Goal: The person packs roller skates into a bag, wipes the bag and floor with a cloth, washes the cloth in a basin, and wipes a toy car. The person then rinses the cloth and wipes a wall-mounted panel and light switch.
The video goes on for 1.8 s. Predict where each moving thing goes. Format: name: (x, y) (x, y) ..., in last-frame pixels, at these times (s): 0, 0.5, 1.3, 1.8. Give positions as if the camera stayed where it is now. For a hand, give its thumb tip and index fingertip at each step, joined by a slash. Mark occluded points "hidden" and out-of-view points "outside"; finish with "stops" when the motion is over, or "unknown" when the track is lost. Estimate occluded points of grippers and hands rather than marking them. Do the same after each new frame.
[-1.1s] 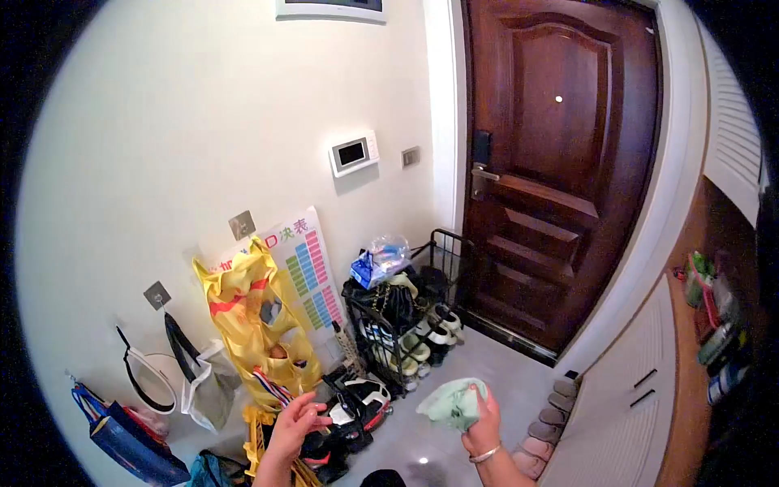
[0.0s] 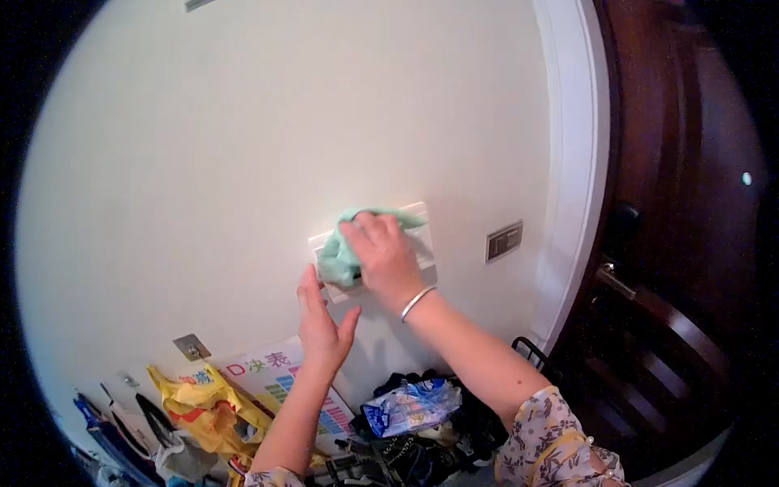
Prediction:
light green cloth: (353, 241) (443, 252) (503, 271) (499, 273)
right hand: (367, 250)/(348, 226) (459, 255)/(457, 228) (510, 263)/(521, 232) (505, 265)/(517, 228)

